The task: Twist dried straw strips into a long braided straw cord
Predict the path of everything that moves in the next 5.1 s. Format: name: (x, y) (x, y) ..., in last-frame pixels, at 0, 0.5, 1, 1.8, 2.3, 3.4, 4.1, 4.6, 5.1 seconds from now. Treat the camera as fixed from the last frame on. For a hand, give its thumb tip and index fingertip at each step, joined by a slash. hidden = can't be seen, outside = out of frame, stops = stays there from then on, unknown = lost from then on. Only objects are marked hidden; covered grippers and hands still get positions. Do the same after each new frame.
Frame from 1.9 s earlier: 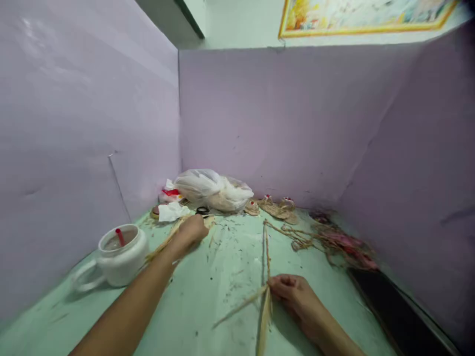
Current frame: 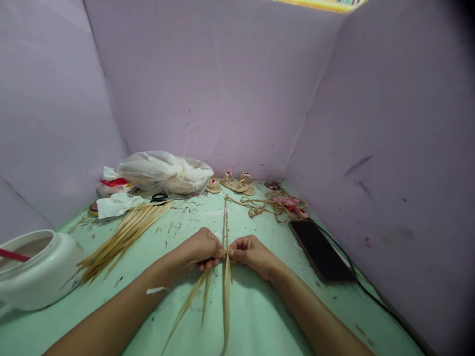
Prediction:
dried straw strip: (191, 296) (196, 303) (206, 302) hidden hidden hidden hidden hidden hidden
left hand: (225, 255)/(222, 259) (226, 256)/(222, 263) (237, 248)/(228, 248) (229, 252)/(225, 259) (224, 254)/(224, 259) (225, 248)/(221, 251) (222, 256)/(220, 259) (223, 262)/(220, 264) (225, 263)/(221, 266)
right hand: (227, 255)/(230, 258) (226, 254)/(226, 258) (227, 249)/(229, 252) (224, 250)/(230, 259) (227, 253)/(229, 259) (243, 231)/(243, 239) (229, 259)/(229, 259) (258, 294)/(261, 291) (267, 300)/(268, 308)

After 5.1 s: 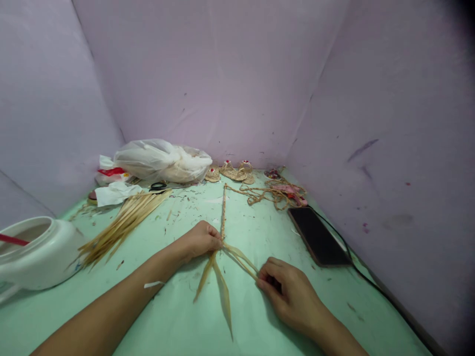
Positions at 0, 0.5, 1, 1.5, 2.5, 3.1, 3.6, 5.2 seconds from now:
left hand: (221, 248)/(218, 251) (221, 245)/(215, 247) (213, 244)/(213, 247) (209, 246)/(206, 255) (220, 242)/(216, 247) (217, 245)/(213, 247) (218, 247)/(215, 250) (217, 247)/(215, 251)
right hand: (262, 282)/(263, 289) (256, 236)/(254, 234) (216, 240)/(219, 246) (216, 240)/(217, 245) (215, 241)/(219, 243) (223, 243)/(217, 246) (225, 255)/(222, 262) (219, 242)/(226, 247)

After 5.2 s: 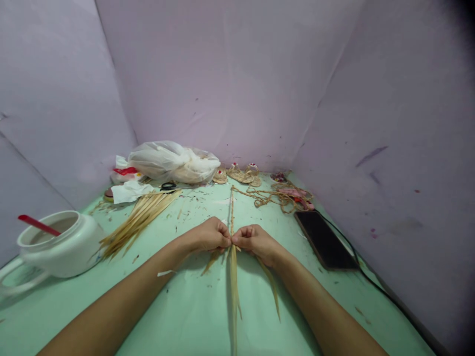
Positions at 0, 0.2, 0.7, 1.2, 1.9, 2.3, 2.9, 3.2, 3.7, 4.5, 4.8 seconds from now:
right hand: (230, 240)/(236, 246) (230, 242)/(236, 245) (234, 244)/(230, 243) (231, 243)/(231, 243) (236, 248)/(232, 250) (240, 257)/(238, 260) (240, 239)/(239, 244) (233, 251)/(234, 251) (230, 250)/(231, 250) (231, 251)/(233, 253) (239, 251)/(235, 253)

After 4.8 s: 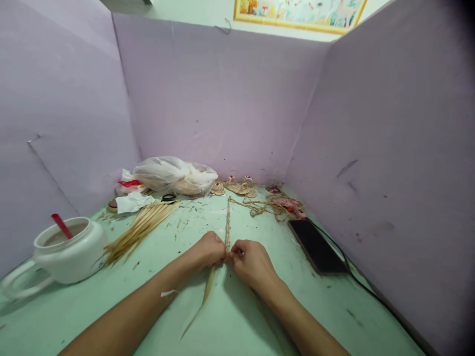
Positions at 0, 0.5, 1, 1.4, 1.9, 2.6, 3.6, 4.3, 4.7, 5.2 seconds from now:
left hand: (224, 258)/(224, 260) (226, 257)/(222, 260) (226, 258)/(221, 261) (221, 264)/(219, 270) (226, 250)/(222, 261) unknown
right hand: (235, 256)/(232, 259) (229, 261)/(230, 269) (227, 256)/(228, 260) (232, 262)/(232, 263) (230, 259)/(232, 259) (230, 255)/(235, 258) (236, 261)/(232, 264) (234, 252)/(235, 261) (227, 260)/(229, 264) (228, 261)/(229, 261)

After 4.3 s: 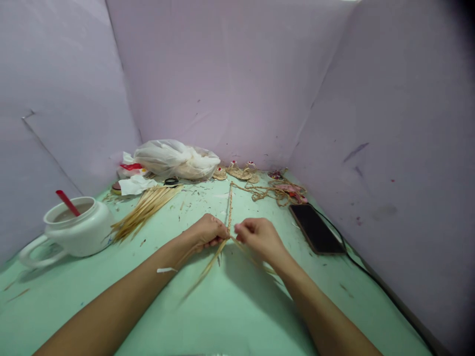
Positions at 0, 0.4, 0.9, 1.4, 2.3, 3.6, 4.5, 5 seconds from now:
right hand: (235, 232)/(237, 240) (229, 240)/(231, 243) (230, 240)/(230, 240) (228, 238)/(230, 238) (233, 247)/(231, 252) (233, 245)/(230, 244) (231, 245)/(230, 248) (267, 229)/(266, 233)

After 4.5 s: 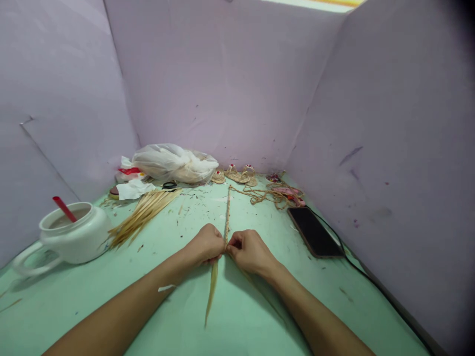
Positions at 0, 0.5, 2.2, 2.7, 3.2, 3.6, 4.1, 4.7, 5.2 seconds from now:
dried straw strip: hidden hidden (155, 216) (166, 213) (198, 226) (199, 226) (197, 227) (285, 223) (272, 266)
short straw piece: hidden hidden hidden hidden (254, 242) (244, 242) (218, 227) (186, 209) (186, 209)
right hand: (230, 249)/(228, 252) (266, 233)/(265, 236) (181, 199)/(176, 199) (189, 194)/(178, 198) (257, 231)/(250, 225) (244, 228)/(229, 222) (230, 207)/(215, 195) (263, 204)/(257, 200) (243, 250)/(232, 249)

